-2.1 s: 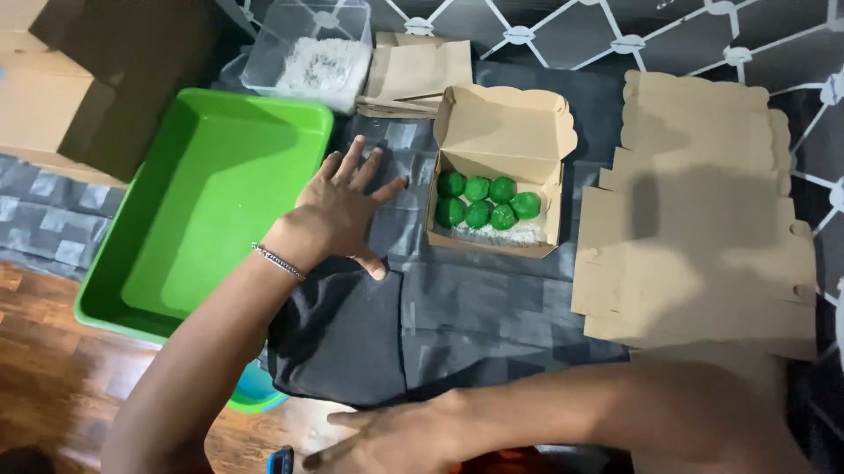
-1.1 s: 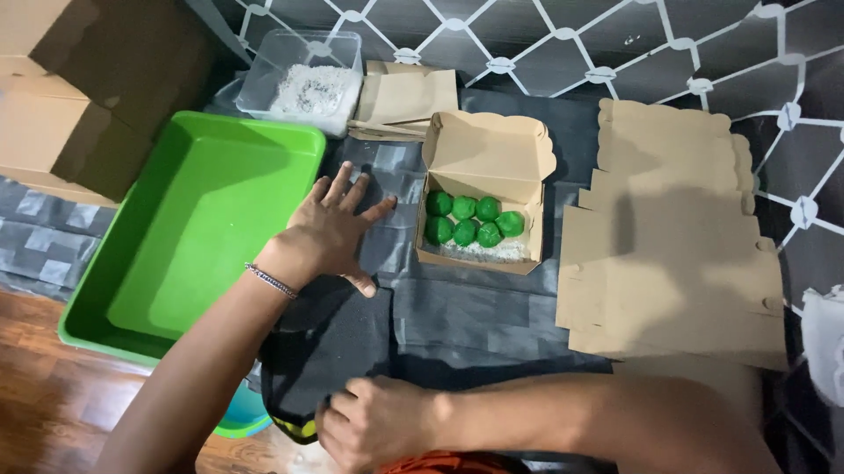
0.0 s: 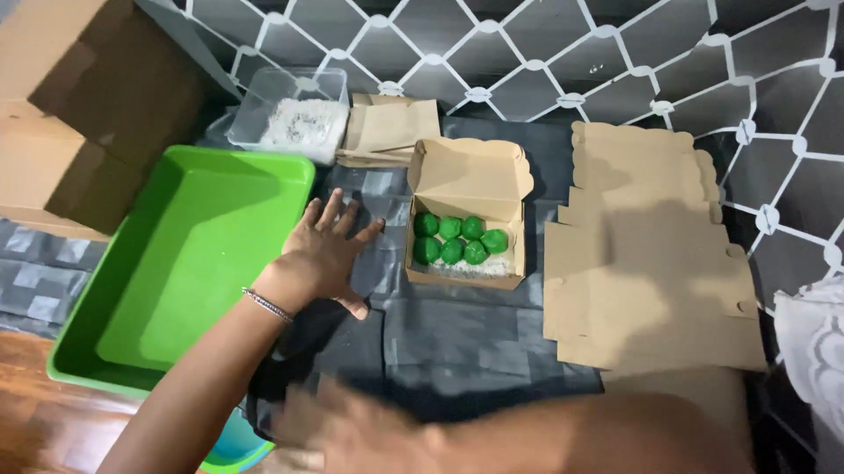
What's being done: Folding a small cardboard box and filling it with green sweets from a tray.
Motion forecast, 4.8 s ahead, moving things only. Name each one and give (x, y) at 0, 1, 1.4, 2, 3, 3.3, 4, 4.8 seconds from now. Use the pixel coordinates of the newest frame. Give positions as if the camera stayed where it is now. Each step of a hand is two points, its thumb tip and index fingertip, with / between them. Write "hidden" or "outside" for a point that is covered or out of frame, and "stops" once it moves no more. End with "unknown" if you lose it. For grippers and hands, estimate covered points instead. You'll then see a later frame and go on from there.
left hand: (366, 321)/(382, 223) (367, 322)/(378, 227) (365, 321)/(376, 230) (426, 174)/(420, 174) (403, 239)/(422, 197) (410, 267)/(435, 189) (417, 263)/(434, 187) (435, 255)/(436, 182)
right hand: (323, 471)/(282, 444) (319, 464)/(287, 454) (351, 422)/(330, 420) (525, 190)/(528, 179) (548, 206)/(528, 193) (542, 210)/(515, 178) (528, 211)/(521, 179) (534, 261)/(515, 189)

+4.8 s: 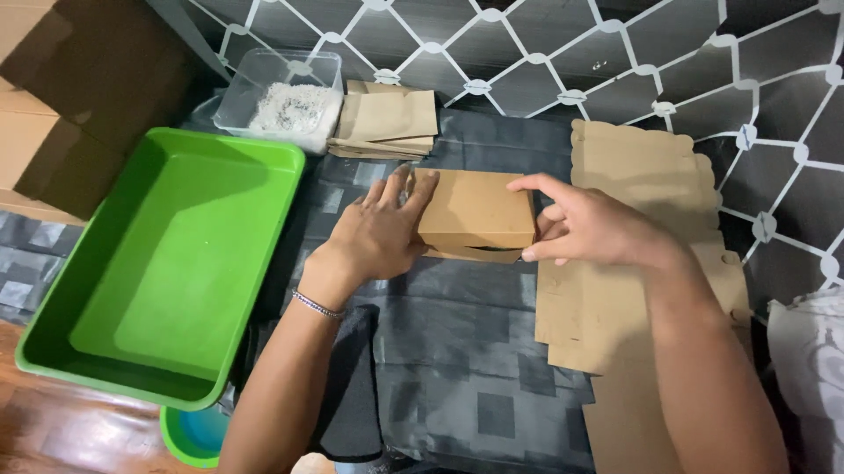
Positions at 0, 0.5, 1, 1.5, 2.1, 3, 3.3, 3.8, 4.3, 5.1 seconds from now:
small cardboard box of green sweets: (472, 213) (476, 207) (475, 207) (472, 207) (467, 203) (463, 201) (461, 200) (466, 199) (472, 197) (486, 158)
left hand: (427, 252)/(431, 176) (427, 238)/(438, 176) (440, 250)/(438, 176) (457, 252)/(459, 186) (501, 233)/(513, 196) (493, 232)/(491, 183) (449, 223)/(443, 172) (456, 220)/(445, 170) (448, 207)/(421, 142) (441, 165)/(409, 135)
right hand: (529, 262)/(512, 186) (536, 247)/(511, 186) (534, 247)/(512, 192) (532, 245)/(508, 192) (515, 246)/(500, 181) (527, 217)/(521, 169) (455, 238)/(462, 177) (485, 208)/(482, 167) (511, 182)/(545, 147) (539, 169)/(569, 123)

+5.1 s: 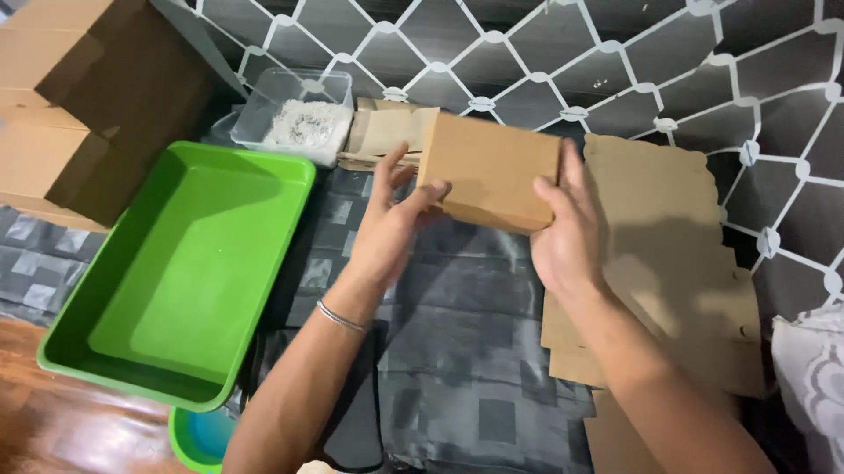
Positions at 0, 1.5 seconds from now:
small cardboard box of green sweets: (489, 172) (29, 155)
left hand: (444, 180)/(414, 150) outside
right hand: (539, 184)/(568, 139) (497, 220)/(501, 190)

